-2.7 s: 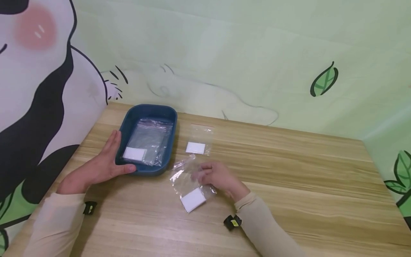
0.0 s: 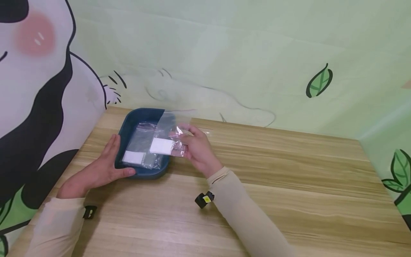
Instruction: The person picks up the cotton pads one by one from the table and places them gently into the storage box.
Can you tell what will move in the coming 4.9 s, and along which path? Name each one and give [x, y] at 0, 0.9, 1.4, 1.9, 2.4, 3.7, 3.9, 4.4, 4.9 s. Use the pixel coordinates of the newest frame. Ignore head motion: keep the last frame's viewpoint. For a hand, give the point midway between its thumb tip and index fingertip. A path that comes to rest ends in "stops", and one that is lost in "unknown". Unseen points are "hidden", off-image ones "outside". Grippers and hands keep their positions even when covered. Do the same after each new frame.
larger clear zip bag with white cotton pad: [171, 135] [142, 141] [144, 143] [143, 144] [144, 146] stops
right hand: [177, 131] [148, 137] [147, 141] [149, 142] [154, 141] [207, 144] [208, 144] [207, 149] [206, 145]

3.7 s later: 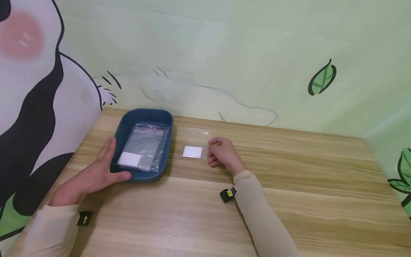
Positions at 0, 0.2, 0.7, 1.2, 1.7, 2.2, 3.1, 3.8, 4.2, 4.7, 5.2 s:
small clear zip bag with white cotton pad: [196, 143] [196, 143] [197, 144] [201, 139] [203, 140] [202, 136] [195, 139] stops
right hand: [206, 145] [206, 145] [206, 150] [205, 146] [206, 142] [205, 137] [202, 136] [205, 133] stops

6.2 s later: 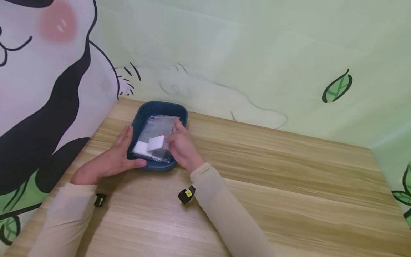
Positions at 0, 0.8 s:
right hand: [172, 128] [162, 130]

